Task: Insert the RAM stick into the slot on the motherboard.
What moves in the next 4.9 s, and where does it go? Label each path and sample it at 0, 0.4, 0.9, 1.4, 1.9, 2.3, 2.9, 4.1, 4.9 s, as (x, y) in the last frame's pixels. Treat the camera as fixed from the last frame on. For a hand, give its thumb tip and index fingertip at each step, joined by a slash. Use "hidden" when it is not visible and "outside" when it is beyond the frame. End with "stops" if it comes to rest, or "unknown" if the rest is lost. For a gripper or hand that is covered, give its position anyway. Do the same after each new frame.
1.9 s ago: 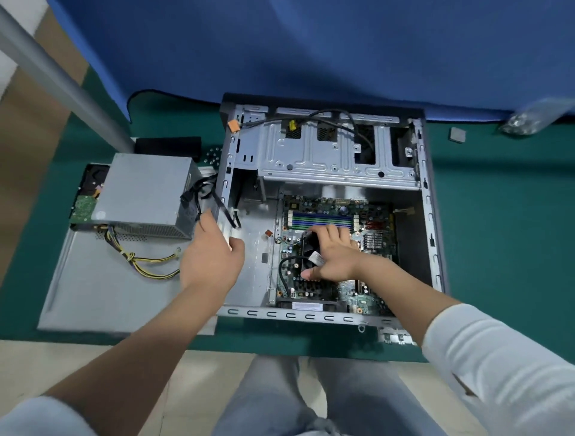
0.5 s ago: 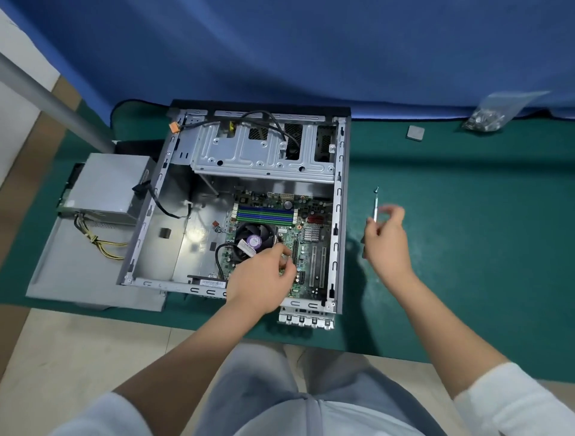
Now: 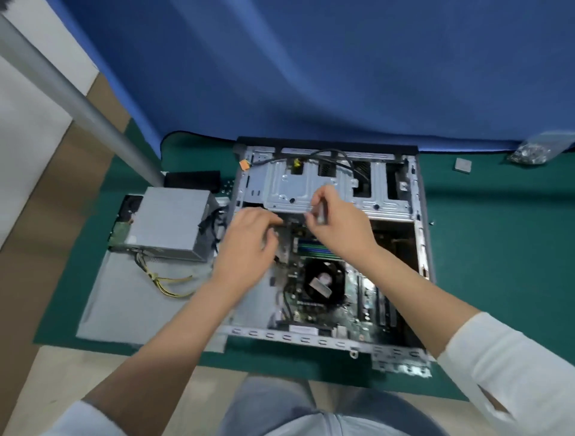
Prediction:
slim silver screwdriver: (322, 211) (282, 175) (283, 176) (283, 175) (284, 174) (304, 238) (348, 309) stops
small metal screw: hidden hidden hidden hidden (217, 157) (273, 209) (311, 300) stops
left hand: (268, 229)/(277, 222) (202, 190)/(210, 185) (220, 173)/(233, 170) (223, 173)/(234, 177) (217, 159)/(221, 157) (269, 207)/(273, 203) (307, 291)/(313, 289) (309, 292)/(314, 289) (309, 295)/(312, 289)
right hand: (305, 213)/(314, 205) (273, 176)/(279, 178) (277, 183)/(278, 181) (277, 183)/(278, 180) (276, 187)/(274, 176) (285, 231)/(276, 229) (340, 303)/(342, 308) (343, 308)/(346, 306) (345, 309)/(348, 310)

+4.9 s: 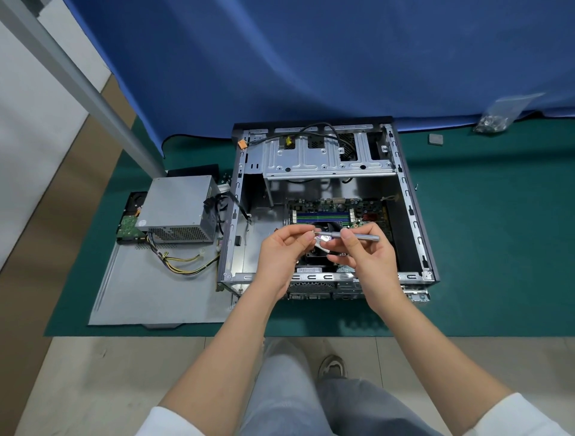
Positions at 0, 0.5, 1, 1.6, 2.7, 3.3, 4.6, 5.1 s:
slim silver screwdriver: (349, 236) (349, 235) (351, 213) (312, 190) (301, 193) (302, 193) (300, 200) (296, 197)
small metal screw: (315, 233) (317, 233) (317, 211) hidden hidden hidden hidden hidden
left hand: (312, 237)/(314, 229) (313, 238)/(315, 230) (293, 214)/(291, 205) (293, 228)/(293, 233) (287, 230)/(290, 229) stops
right hand: (344, 231)/(347, 236) (342, 231)/(345, 236) (346, 211)/(347, 213) (304, 192)/(305, 196) (296, 195)/(294, 195) (295, 194)/(296, 194) (294, 201)/(302, 205) (300, 197)/(302, 198)

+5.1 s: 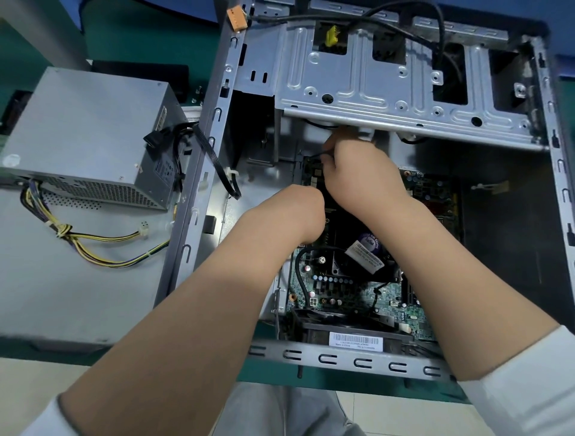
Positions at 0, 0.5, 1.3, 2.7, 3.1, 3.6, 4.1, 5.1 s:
right hand: (330, 157)/(331, 159) (321, 146)/(334, 155) (327, 147)/(336, 148) (332, 154)/(335, 157) (322, 150)/(330, 152) (324, 152)/(331, 161) (326, 156)/(331, 164) (316, 145)/(330, 156)

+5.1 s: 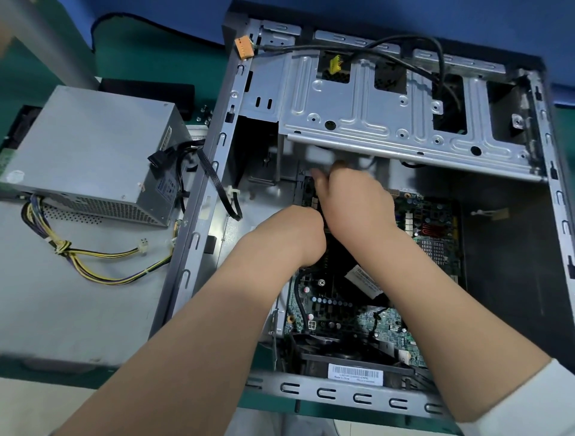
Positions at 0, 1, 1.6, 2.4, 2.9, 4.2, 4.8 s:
slim silver screwdriver: hidden hidden (355, 150) (301, 37) (300, 44) (471, 190) (485, 236)
small metal screw: hidden hidden hidden hidden hidden (392, 179) (425, 212)
left hand: (302, 231)/(306, 239) (305, 230)/(305, 235) (312, 160)/(323, 149) (188, 80)/(197, 71) (210, 85)/(220, 92) (378, 170)/(391, 184) (427, 218)/(457, 222)
right hand: (318, 167)/(331, 177) (328, 169)/(334, 184) (339, 148)/(340, 153) (280, 2)/(278, 45) (278, 10)/(278, 52) (420, 176)/(421, 162) (434, 218)/(433, 213)

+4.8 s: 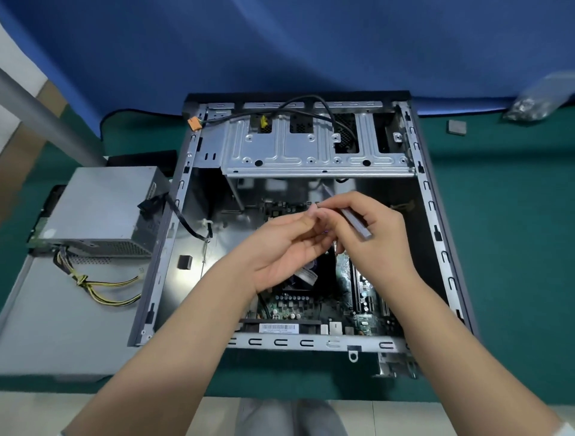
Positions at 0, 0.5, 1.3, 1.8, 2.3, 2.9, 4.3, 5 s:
slim silver screwdriver: (352, 218) (355, 199) (366, 204) (361, 209) (366, 209) (375, 208) (368, 198) (370, 199)
small metal screw: (314, 209) (306, 199) (317, 209) (314, 208) (319, 218) (343, 215) hidden hidden
left hand: (319, 213)/(338, 213) (307, 204)/(317, 203) (316, 220)/(323, 210) (310, 218)/(318, 209) (325, 225)/(329, 214) (320, 242)/(314, 222) (303, 234)/(310, 236) (302, 232)/(310, 235)
right hand: (318, 212)/(315, 208) (331, 200)/(324, 182) (348, 202)/(353, 204) (341, 203)/(350, 208) (348, 208)/(354, 210) (374, 196)/(372, 204) (369, 197)/(370, 196) (367, 197)/(368, 195)

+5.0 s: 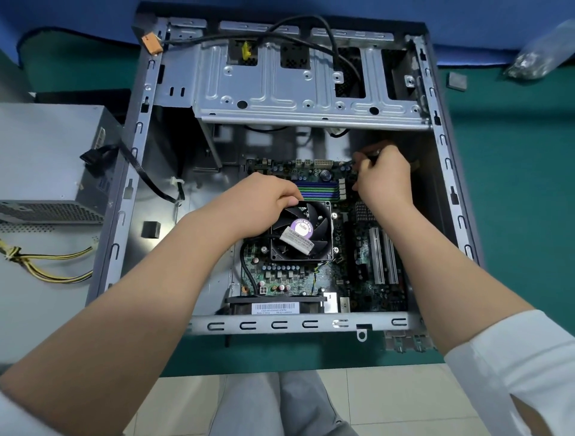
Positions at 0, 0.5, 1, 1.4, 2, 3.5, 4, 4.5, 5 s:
right hand: (367, 156)/(367, 154) (363, 162)/(365, 169) (364, 161)/(369, 172) (375, 170)/(359, 159) (364, 164)/(361, 162) (367, 163)/(362, 163) (357, 150)/(363, 161) (370, 162)/(358, 158) (362, 160)/(365, 168)

